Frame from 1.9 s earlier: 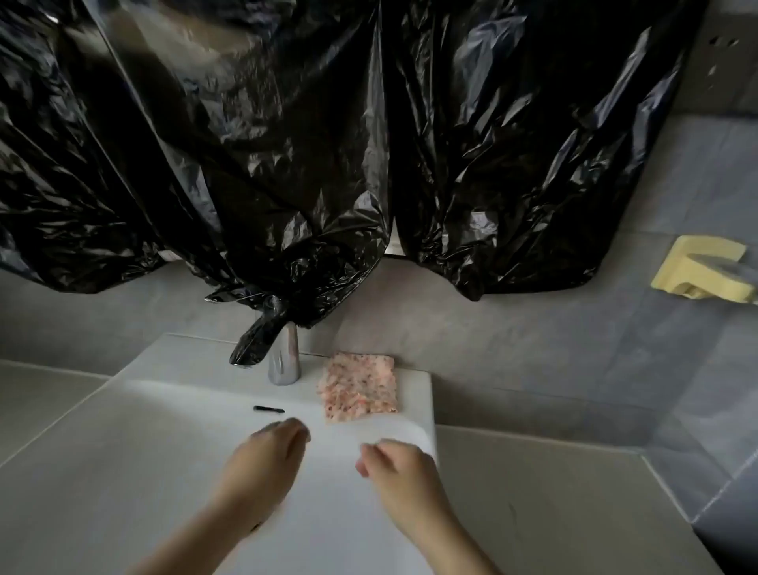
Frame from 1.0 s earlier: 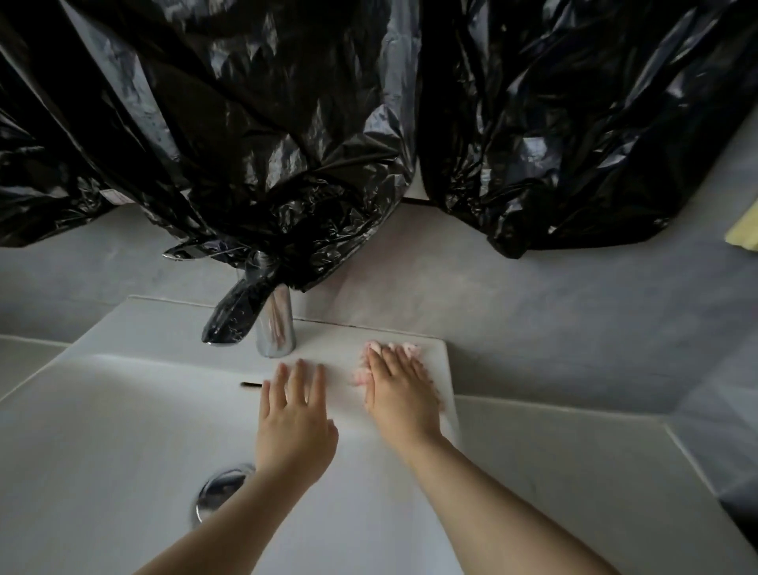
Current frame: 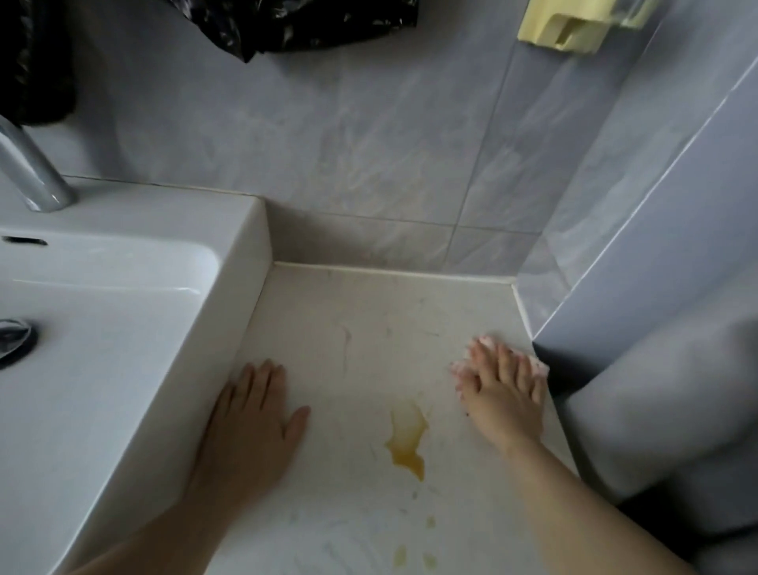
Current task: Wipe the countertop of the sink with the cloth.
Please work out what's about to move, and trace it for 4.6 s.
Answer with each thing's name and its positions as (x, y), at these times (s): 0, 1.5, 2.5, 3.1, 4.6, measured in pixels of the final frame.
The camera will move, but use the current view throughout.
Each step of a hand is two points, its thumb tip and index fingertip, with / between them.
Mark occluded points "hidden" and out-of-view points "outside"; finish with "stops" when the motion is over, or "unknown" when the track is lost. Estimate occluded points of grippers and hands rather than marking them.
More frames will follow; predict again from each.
pink speckled cloth: (499, 368) (440, 301) (475, 348) (471, 368) (378, 423)
left hand: (302, 399)/(271, 394) (299, 397)/(270, 390) (300, 412)/(274, 381) (300, 409)/(274, 379) (283, 486)/(253, 451)
right hand: (455, 366)/(465, 336) (414, 295)/(431, 277) (452, 350)/(451, 324) (442, 382)/(445, 365) (374, 436)/(368, 402)

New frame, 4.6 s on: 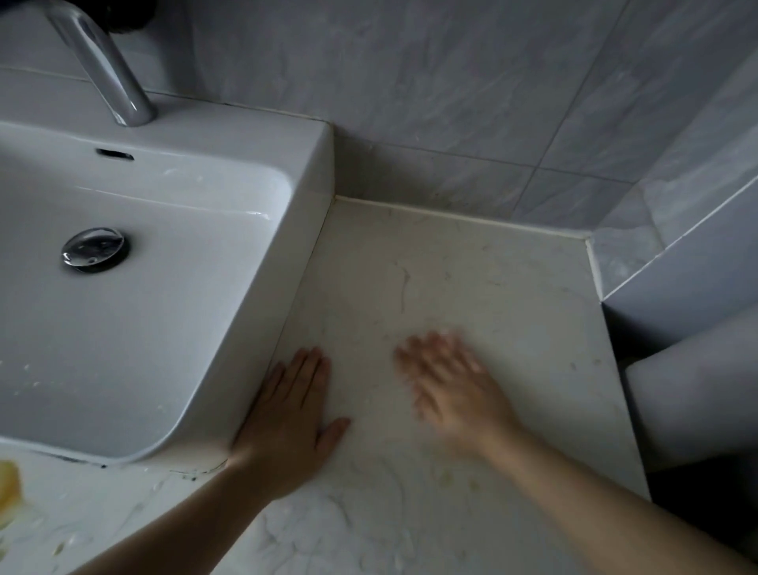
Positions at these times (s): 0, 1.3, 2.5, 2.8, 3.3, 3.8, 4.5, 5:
pink speckled cloth: (434, 358) (414, 333) (500, 357) (446, 374) (364, 447) (393, 303) (430, 418) (514, 479)
left hand: (343, 401)/(313, 368) (337, 414)/(304, 371) (332, 412)/(299, 371) (339, 409)/(315, 376) (272, 534)/(289, 459) (240, 539)/(259, 482) (236, 538)/(254, 485) (249, 536)/(252, 480)
right hand: (427, 370)/(422, 339) (381, 348)/(381, 315) (462, 381)/(463, 345) (406, 412)/(408, 374) (344, 501)/(337, 447) (355, 306)/(370, 278) (391, 435)/(405, 395) (454, 479)/(479, 437)

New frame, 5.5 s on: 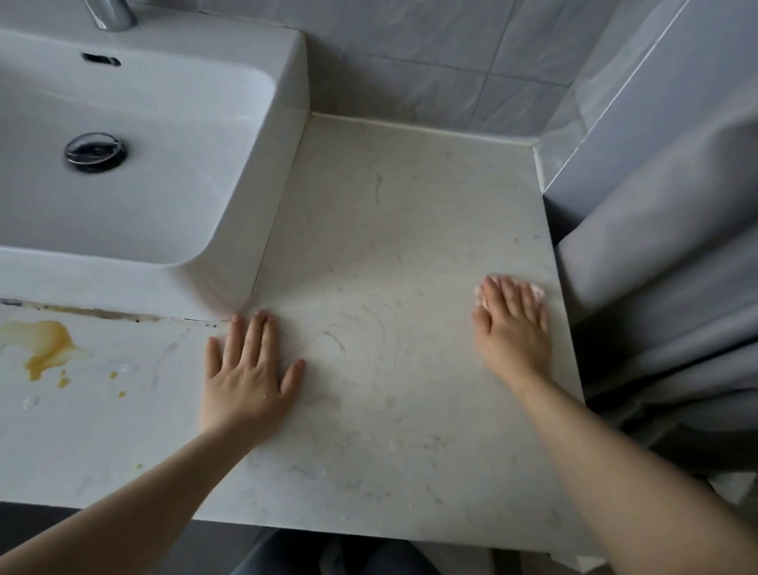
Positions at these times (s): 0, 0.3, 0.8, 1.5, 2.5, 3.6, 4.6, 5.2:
pink speckled cloth: (509, 301) (468, 316) (506, 308) (535, 385) (442, 366) (383, 293) (454, 355) (386, 406)
left hand: (299, 359)/(265, 308) (310, 347)/(265, 308) (313, 346)/(265, 310) (306, 344)/(264, 305) (236, 398)/(234, 349) (233, 396)/(208, 340) (233, 396)/(209, 339) (224, 402)/(222, 354)
right hand: (479, 310)/(487, 289) (444, 327)/(445, 291) (481, 327)/(477, 298) (507, 393)/(514, 362) (405, 378)/(427, 343) (347, 306)/(365, 281) (407, 351)/(439, 325) (333, 416)/(376, 374)

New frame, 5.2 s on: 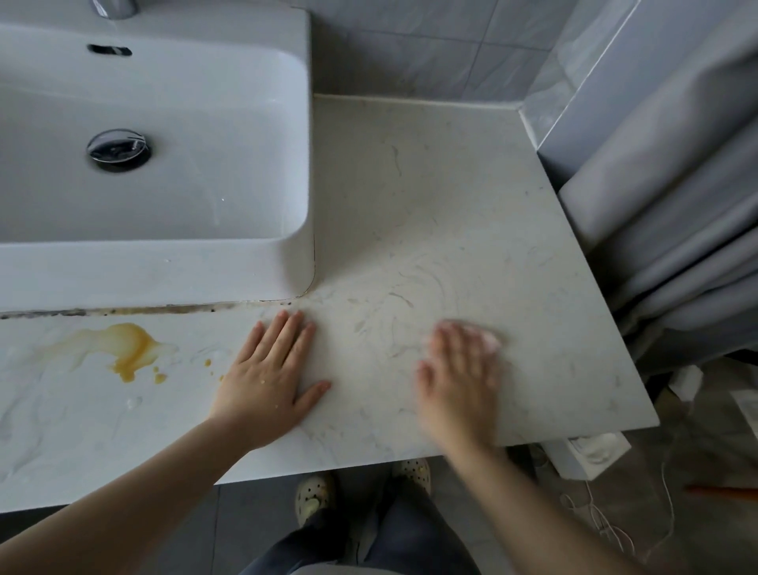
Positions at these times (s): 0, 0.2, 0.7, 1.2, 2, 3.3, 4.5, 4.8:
pink speckled cloth: (465, 344) (365, 353) (355, 339) (386, 372) (435, 338) (248, 354) (202, 368) (204, 348)
left hand: (323, 368)/(296, 331) (311, 360)/(296, 330) (312, 357)/(292, 321) (313, 356)/(290, 319) (243, 380)/(227, 330) (158, 399)/(150, 333) (131, 379)/(128, 327) (130, 380)/(129, 326)
right hand: (425, 360)/(445, 322) (345, 388)/(344, 348) (363, 365)/(360, 331) (370, 411)/(362, 366) (392, 335)/(423, 309) (230, 380)/(244, 339) (182, 393)/(205, 338) (185, 333)/(207, 346)

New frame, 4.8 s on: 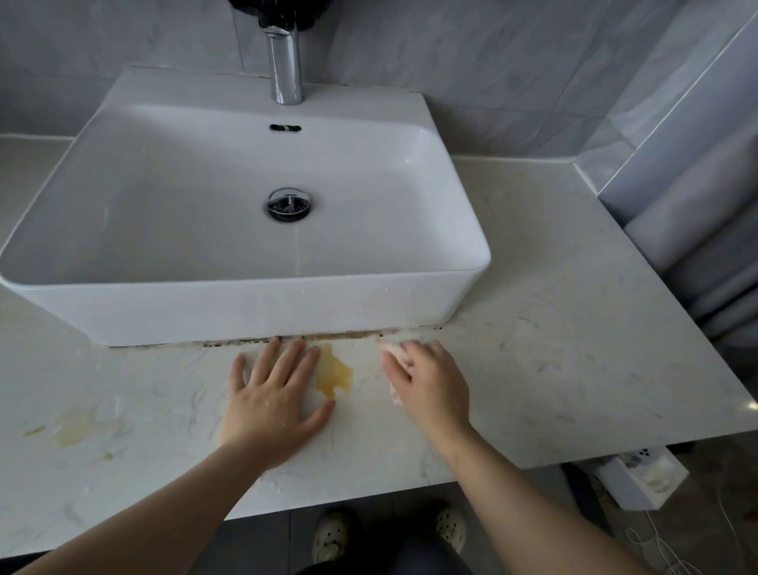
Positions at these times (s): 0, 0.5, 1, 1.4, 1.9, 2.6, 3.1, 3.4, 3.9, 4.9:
pink speckled cloth: (397, 365) (397, 228) (402, 229) (399, 234) (394, 241) (426, 382) (435, 383) (448, 388) (413, 367) (539, 356)
left hand: (329, 397)/(309, 352) (326, 399)/(308, 356) (325, 399)/(307, 356) (325, 399)/(307, 356) (325, 398)/(305, 358) (329, 393)/(305, 358) (330, 392)/(306, 356) (330, 392)/(306, 358) (330, 392)/(306, 356) (363, 400)/(366, 356)
right hand: (383, 352)/(395, 364) (388, 224)/(389, 188) (394, 232)/(384, 207) (389, 194)/(406, 220) (402, 194)/(389, 227) (415, 372)/(430, 354) (440, 347)/(450, 327) (450, 366)/(451, 353) (420, 380)/(417, 360) (461, 353)/(478, 323)

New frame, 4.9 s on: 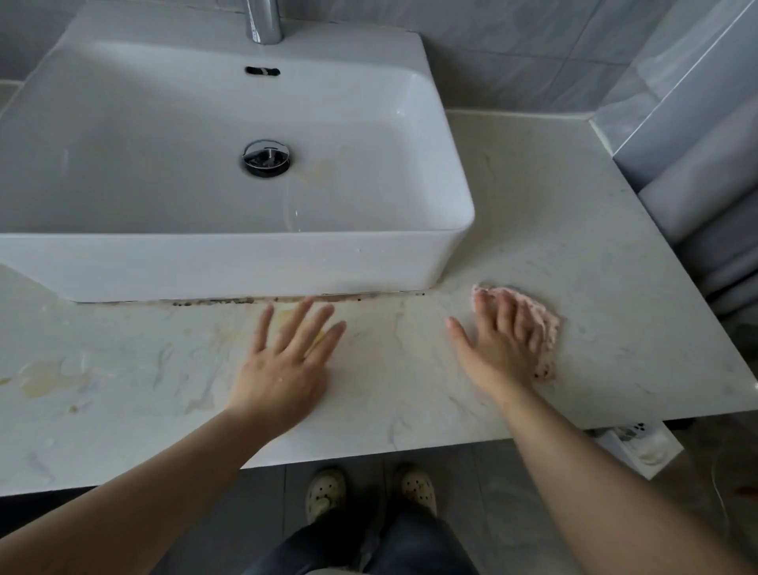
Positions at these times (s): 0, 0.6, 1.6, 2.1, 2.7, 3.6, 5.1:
pink speckled cloth: (523, 326) (523, 341) (680, 312) (696, 359) (567, 367) (460, 344) (303, 356)
left hand: (332, 365)/(339, 320) (440, 350)/(410, 309) (436, 350)/(402, 314) (437, 349)/(403, 313) (415, 375)/(389, 334) (247, 384)/(203, 302) (153, 400)/(146, 314)
right hand: (441, 320)/(464, 290) (499, 348)/(476, 325) (625, 299)/(625, 276) (663, 344)/(664, 319) (533, 358)/(546, 325) (417, 327)/(437, 299) (260, 364)/(263, 320)

